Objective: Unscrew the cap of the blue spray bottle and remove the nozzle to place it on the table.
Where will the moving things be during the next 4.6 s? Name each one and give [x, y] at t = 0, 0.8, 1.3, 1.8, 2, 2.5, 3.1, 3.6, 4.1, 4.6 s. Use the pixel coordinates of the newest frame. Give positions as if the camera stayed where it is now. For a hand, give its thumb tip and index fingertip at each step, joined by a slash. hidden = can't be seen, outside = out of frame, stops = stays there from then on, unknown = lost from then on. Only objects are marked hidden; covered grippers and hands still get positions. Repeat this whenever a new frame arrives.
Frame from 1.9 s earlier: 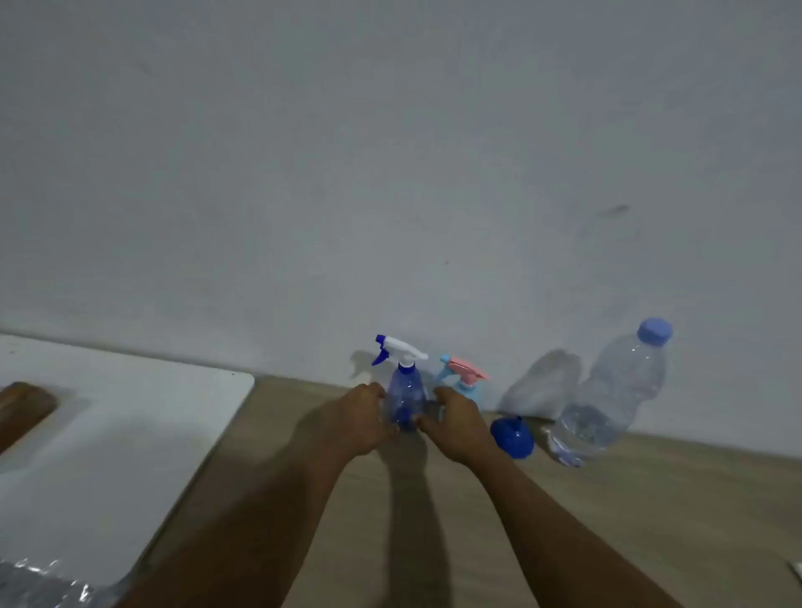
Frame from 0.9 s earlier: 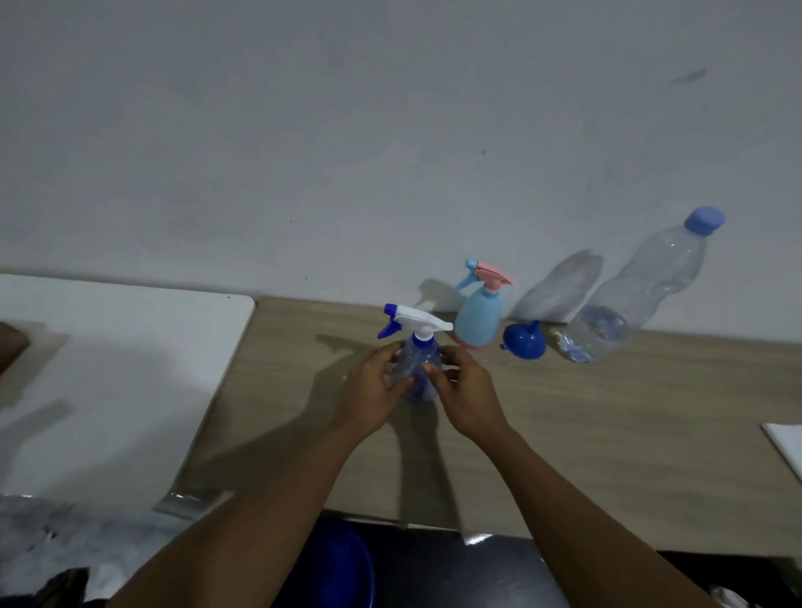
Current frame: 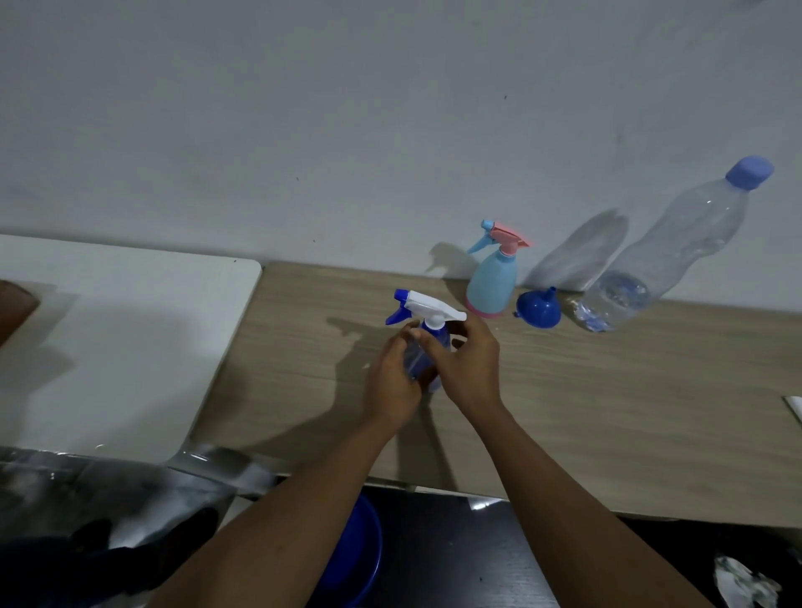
white and blue spray nozzle: [426, 307] [427, 311] [428, 314] [429, 314] [430, 315] [436, 324] [435, 323] [434, 323] [433, 321] [509, 259]
left hand: [430, 364]/[422, 332] [434, 363]/[428, 334] [424, 365]/[425, 330] [431, 359]/[422, 329] [427, 361]/[426, 339] [440, 360]/[431, 327] [423, 362]/[423, 333] [431, 363]/[424, 330] [434, 362]/[436, 330] [430, 355]/[439, 353]
right hand: [418, 329]/[440, 314] [427, 328]/[430, 318] [433, 331]/[432, 315] [427, 331]/[439, 313] [430, 329]/[433, 315] [429, 335]/[442, 314] [425, 338]/[439, 312] [427, 334]/[432, 311] [427, 334]/[438, 318] [480, 274]/[488, 256]

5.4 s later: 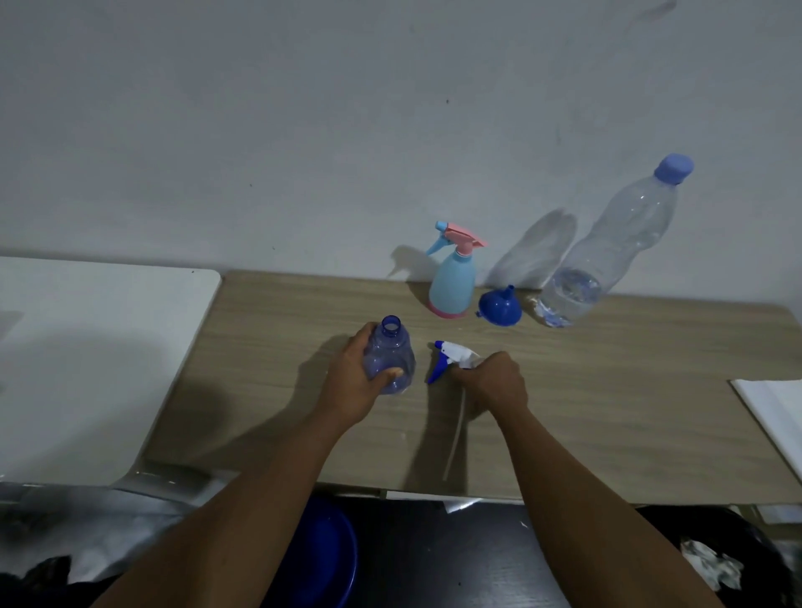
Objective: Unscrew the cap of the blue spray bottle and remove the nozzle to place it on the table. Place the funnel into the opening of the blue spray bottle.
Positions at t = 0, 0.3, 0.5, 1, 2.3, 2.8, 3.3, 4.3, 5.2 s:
white and blue spray nozzle: [454, 355] [441, 363] [444, 363] [461, 375] stops
blue plastic funnel: [499, 306] [499, 306] [499, 306] [499, 306] [516, 320] [550, 381] [488, 342] [392, 307] [402, 313]
left hand: [399, 373]/[387, 327] [398, 374]/[387, 331] [399, 376]/[385, 331] [417, 369]/[361, 327] [485, 353]/[458, 340] [485, 354]/[458, 333] [420, 392]/[398, 380] [404, 357]/[392, 339] [406, 362]/[384, 331]
right hand: [445, 367]/[476, 371] [444, 376]/[467, 381] [448, 373]/[468, 394] [493, 364]/[509, 369] [503, 334]/[524, 310] [532, 396]/[558, 370] [474, 360]/[498, 325] [365, 333]/[381, 260] [465, 341]/[477, 321]

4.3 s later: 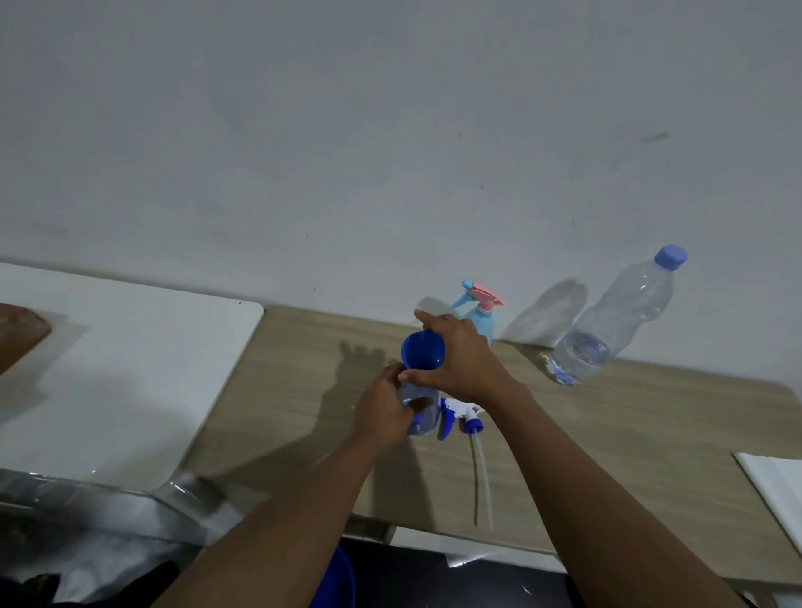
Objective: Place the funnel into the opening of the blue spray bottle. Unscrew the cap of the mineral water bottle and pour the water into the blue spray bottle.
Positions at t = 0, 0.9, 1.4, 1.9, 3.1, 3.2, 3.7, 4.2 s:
clear mineral water bottle: [615, 318] [615, 318] [615, 318] [617, 321] [589, 421] stops
light blue bottle cap: [670, 257] [670, 257] [670, 257] [676, 262] [684, 358] [680, 357] [682, 360] [689, 360]
left hand: [428, 397]/[418, 380] [429, 403]/[411, 372] [568, 412]/[541, 392] [652, 314]/[617, 279] [656, 397]/[616, 352] [653, 396]/[617, 353] [659, 401]/[621, 355] [659, 400]/[612, 351]
right hand: [399, 372]/[417, 310] [484, 388]/[494, 371] [605, 375]/[630, 362] [642, 317]/[659, 298] [633, 353]/[651, 340] [633, 352]/[645, 337] [636, 360]/[653, 332] [651, 358]/[663, 316]

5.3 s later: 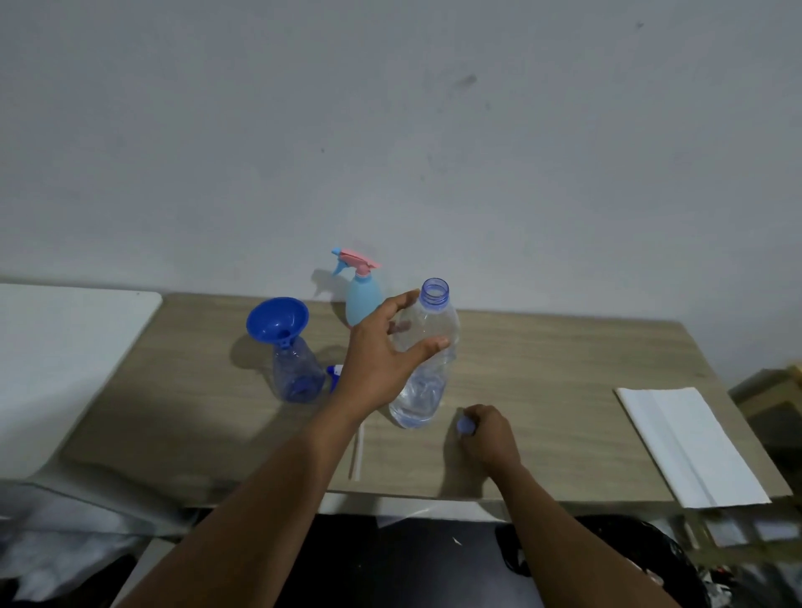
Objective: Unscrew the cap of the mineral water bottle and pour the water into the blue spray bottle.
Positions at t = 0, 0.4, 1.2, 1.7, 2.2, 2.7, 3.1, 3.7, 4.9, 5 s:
clear mineral water bottle: [426, 360] [422, 359] [394, 353] [355, 382] [372, 378] [363, 368] stops
left hand: [445, 337]/[416, 290] [446, 339]/[416, 292] [306, 338]/[249, 304] [295, 340]/[249, 293] [294, 335]/[261, 291] [289, 339]/[263, 295] [289, 337]/[259, 293] [283, 332]/[252, 288] [287, 338]/[256, 291] [288, 337]/[255, 289]
right hand: [465, 435]/[460, 426] [413, 415]/[454, 362] [368, 353]/[419, 314] [328, 378]/[353, 320] [332, 367]/[354, 308] [320, 358]/[332, 293] [329, 357]/[337, 292] [329, 359]/[336, 291] [336, 357]/[340, 289] [335, 357]/[340, 288]

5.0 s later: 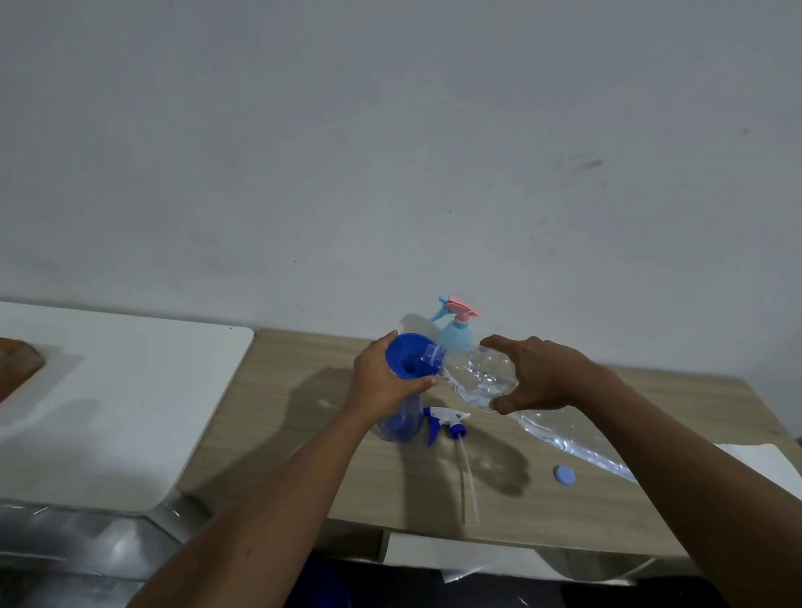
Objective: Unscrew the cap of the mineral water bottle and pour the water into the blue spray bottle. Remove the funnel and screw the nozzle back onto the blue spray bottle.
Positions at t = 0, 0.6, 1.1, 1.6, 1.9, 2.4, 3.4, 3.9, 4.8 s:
blue plastic funnel: [411, 357] [425, 356] [443, 354] [450, 358] [445, 358] [436, 351] [514, 438] [500, 458] [490, 437]
clear mineral water bottle: [533, 409] [534, 404] [538, 382] [544, 374] stops
left hand: [438, 380]/[393, 333] [433, 386]/[410, 349] [434, 386]/[398, 343] [440, 388]/[397, 343] [432, 394]/[405, 345] [416, 378]/[401, 344] [419, 398]/[413, 376] stops
right hand: [488, 400]/[481, 336] [496, 389]/[507, 331] [522, 376]/[567, 335] [529, 396]/[584, 373] [462, 408]/[474, 383] [413, 386]/[429, 350] [483, 474]/[506, 440] [483, 493]/[496, 455] [456, 414]/[460, 413]

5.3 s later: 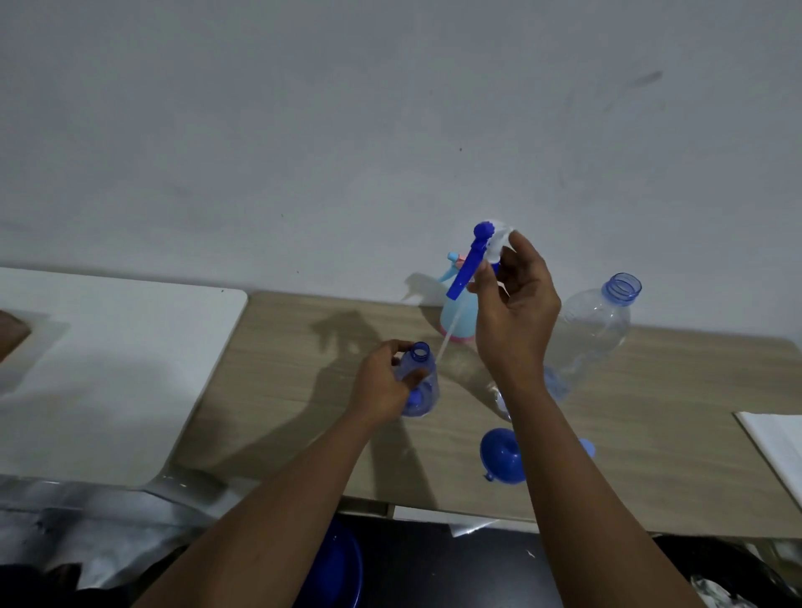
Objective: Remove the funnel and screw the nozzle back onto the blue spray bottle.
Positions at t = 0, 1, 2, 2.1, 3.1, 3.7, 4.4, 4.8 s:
white and blue spray nozzle: [489, 243] [412, 328] [429, 331] [428, 329] [430, 331] stops
left hand: [425, 371]/[415, 348] [422, 366]/[414, 352] [417, 380]/[414, 355] [416, 381]/[416, 352] [415, 383]/[411, 357] [422, 384]/[411, 357] [413, 379]/[414, 354] [416, 395]/[411, 360]
right hand: [481, 265]/[507, 238] [410, 348]/[449, 319] [409, 359]/[430, 349] [408, 360]/[426, 343] [412, 358]/[429, 341] [413, 354]/[423, 346] [413, 354]/[418, 351] [419, 353]/[442, 322]

